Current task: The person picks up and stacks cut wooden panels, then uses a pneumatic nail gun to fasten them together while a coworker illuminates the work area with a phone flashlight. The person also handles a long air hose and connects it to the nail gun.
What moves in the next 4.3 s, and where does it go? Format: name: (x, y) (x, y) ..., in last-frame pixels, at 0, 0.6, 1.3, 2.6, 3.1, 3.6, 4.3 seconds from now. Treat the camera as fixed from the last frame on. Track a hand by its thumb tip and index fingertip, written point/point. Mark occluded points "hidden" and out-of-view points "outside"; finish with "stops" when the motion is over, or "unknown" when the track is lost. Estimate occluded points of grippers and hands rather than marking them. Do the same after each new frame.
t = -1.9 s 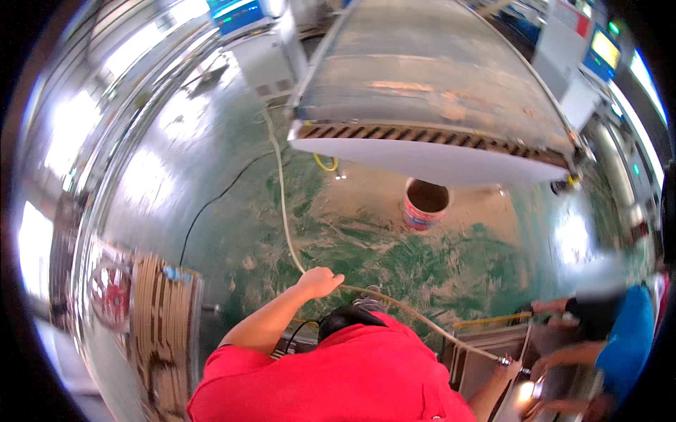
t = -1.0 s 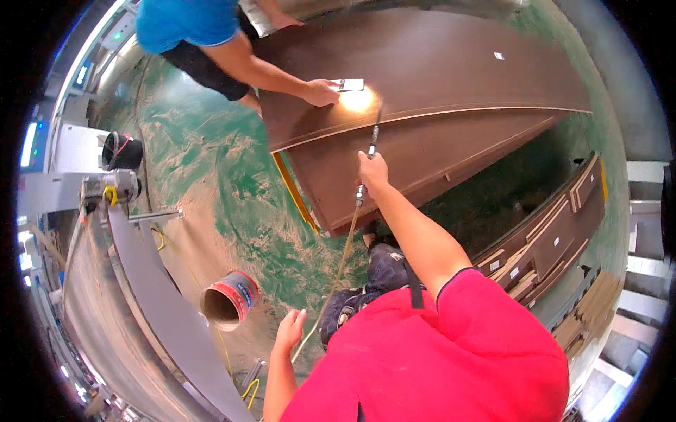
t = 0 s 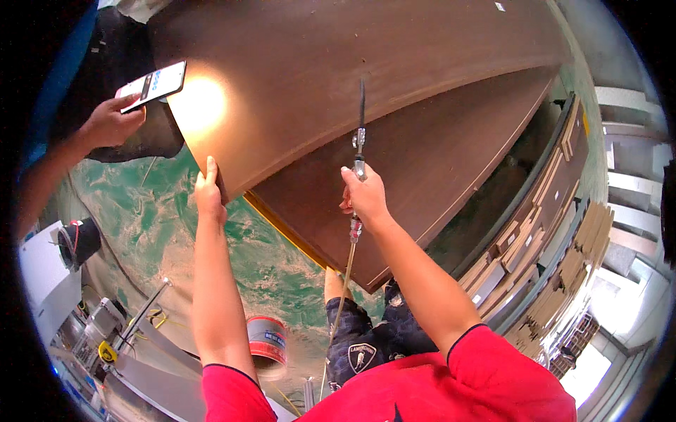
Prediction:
metal air gun with red trigger and long nozzle: (359, 167) (371, 180) (363, 179) (438, 206) (393, 174) (404, 169) (406, 162)
long translucent yellowish air hose: (336, 322) (349, 289) (353, 260) (388, 303) (372, 307) (375, 330) (376, 332)
large dark brown wooden panel: (354, 58) (362, 60) (382, 69) (400, 58) (380, 62) (376, 58) (372, 66)
left hand: (210, 159)/(218, 160) (201, 177)/(210, 176) (214, 199)/(223, 195) (217, 196)/(223, 196) (225, 195)/(229, 193) (229, 194)/(231, 195) (233, 197)/(236, 198)
right hand: (345, 170)/(349, 180) (362, 188)/(360, 191) (358, 173)/(355, 178) (422, 202)/(419, 219) (381, 186)/(381, 198) (393, 189)/(396, 195) (395, 182)/(400, 185)

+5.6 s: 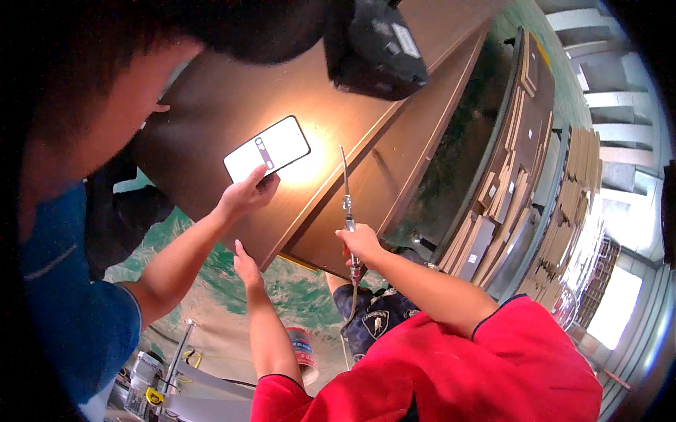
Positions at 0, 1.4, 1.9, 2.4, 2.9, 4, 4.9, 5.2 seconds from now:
metal air gun with red trigger and long nozzle: (350, 223) (353, 255) (358, 259) (362, 254) (374, 237) (365, 227) (390, 234) (392, 244)
long translucent yellowish air hose: (348, 322) (366, 311) (366, 307) (367, 303) (368, 298) (373, 288) (372, 306) (379, 310)
large dark brown wooden panel: (312, 105) (394, 138) (394, 138) (394, 138) (330, 122) (334, 108) (339, 113) (346, 116)
left hand: (236, 243)/(244, 245) (304, 216)/(305, 215) (334, 188)/(336, 195) (309, 191)/(309, 196) (237, 239)/(244, 241) (257, 242)/(262, 249) (252, 250)/(256, 254) (252, 253)/(255, 254)
right hand: (339, 234)/(346, 246) (343, 264)/(346, 271) (345, 276)/(349, 279) (351, 264)/(353, 271) (361, 241)/(361, 250) (354, 232)/(358, 242) (379, 236)/(379, 247) (382, 247)/(383, 257)

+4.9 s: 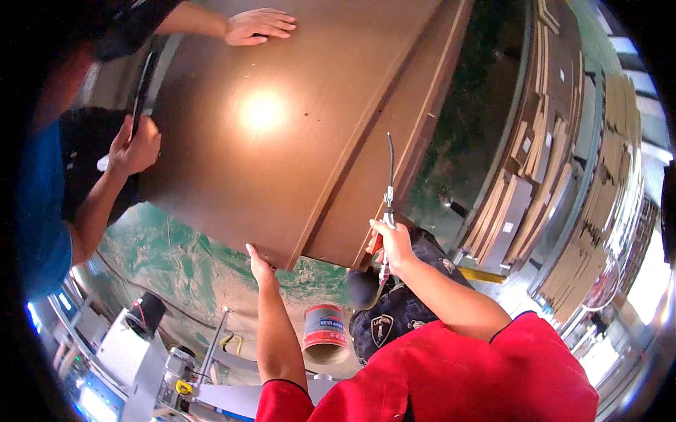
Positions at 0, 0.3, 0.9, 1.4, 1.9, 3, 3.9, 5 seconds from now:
metal air gun with red trigger and long nozzle: (389, 216) (394, 226) (393, 220) (385, 190) (384, 187) (387, 192) (364, 192) (345, 193)
long translucent yellowish air hose: (368, 306) (376, 309) (384, 302) (391, 264) (394, 250) (395, 259) (391, 266) (370, 271)
large dark brown wooden panel: (301, 79) (312, 81) (318, 76) (319, 74) (308, 77) (299, 85) stops
left hand: (247, 245)/(258, 245) (247, 248)/(256, 245) (264, 237)/(244, 242) (368, 136)/(368, 113) (370, 137)/(370, 113) (370, 135)/(369, 110) (323, 135)/(308, 112) (321, 137)/(307, 113)
right hand: (374, 220)/(375, 232) (381, 231)/(383, 244) (381, 224)/(383, 238) (373, 195)/(375, 212) (370, 190)/(374, 208) (372, 195)/(377, 205) (353, 201)/(362, 217) (333, 203)/(340, 213)

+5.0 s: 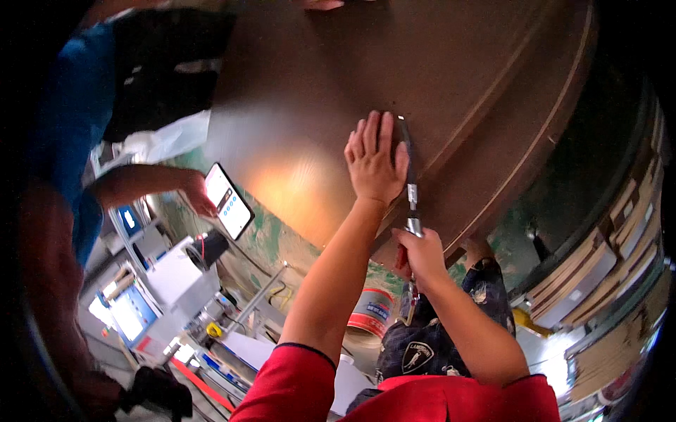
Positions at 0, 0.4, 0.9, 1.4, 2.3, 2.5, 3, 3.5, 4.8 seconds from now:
metal air gun with red trigger and long nozzle: (413, 223) (431, 269) (399, 290) (390, 301) (407, 274) (446, 270) (494, 269) (441, 300) outside
long translucent yellowish air hose: (407, 320) (405, 347) (387, 344) (385, 347) (385, 350) (401, 355) (429, 339) (430, 338) (429, 414)
large dark brown wooden panel: (391, 69) (391, 69) (391, 69) (404, 75) outside stops
left hand: (400, 147)/(387, 115) (399, 160)/(381, 133) (338, 248)/(317, 237) (328, 242)/(336, 232) (333, 254)/(348, 257) (360, 294)/(369, 300) (374, 327)/(379, 323) (359, 360)/(361, 350) (434, 397)/(415, 378)
right hand: (396, 231)/(401, 245) (414, 275)/(419, 285) (388, 298)/(397, 305) (382, 311)/(390, 320) (392, 279)/(397, 287) (428, 274)/(431, 285) (471, 270)/(473, 282) (425, 298)/(431, 306) outside

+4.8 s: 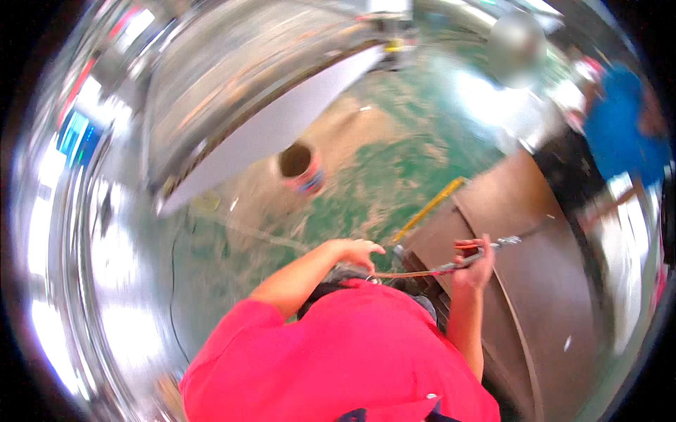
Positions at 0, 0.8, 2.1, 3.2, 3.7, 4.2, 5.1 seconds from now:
metal air gun with red trigger and long nozzle: (484, 251) (316, 136) (110, 235) (91, 233) (88, 224) (88, 205) (106, 200)
long translucent yellowish air hose: (386, 275) (225, 264) (122, 318) (89, 280) (82, 252) (72, 231) (85, 209)
left hand: (369, 272)/(378, 253) (203, 274)/(207, 286) (136, 329)/(140, 334) (92, 297)/(96, 301) (79, 251)/(80, 255) (62, 232)/(63, 232) (77, 193)/(77, 193)
right hand: (484, 235)/(474, 241) (309, 124)/(307, 135) (110, 237)/(112, 239) (91, 235)/(93, 236) (88, 224)/(89, 225) (88, 202)/(88, 204) (106, 199)/(107, 200)

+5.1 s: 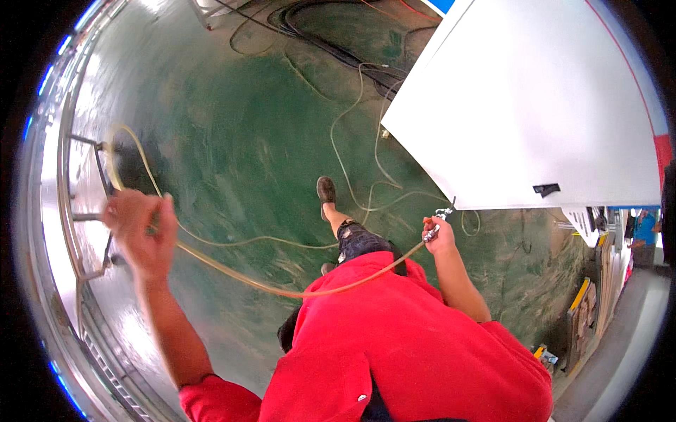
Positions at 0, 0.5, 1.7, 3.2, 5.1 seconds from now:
metal air gun with red trigger and long nozzle: (437, 223) (391, 193) (383, 218) outside (114, 91)
long translucent yellowish air hose: (285, 293) (297, 228) (283, 233) (348, 96) (316, 61)
left hand: (162, 199)/(159, 207) (262, 169)/(253, 174) (292, 201)/(280, 204) outside (117, 84)/(119, 88)
right hand: (433, 218)/(432, 219) (396, 194)/(396, 195) (385, 223)/(384, 225) (397, 218)/(390, 213) unknown

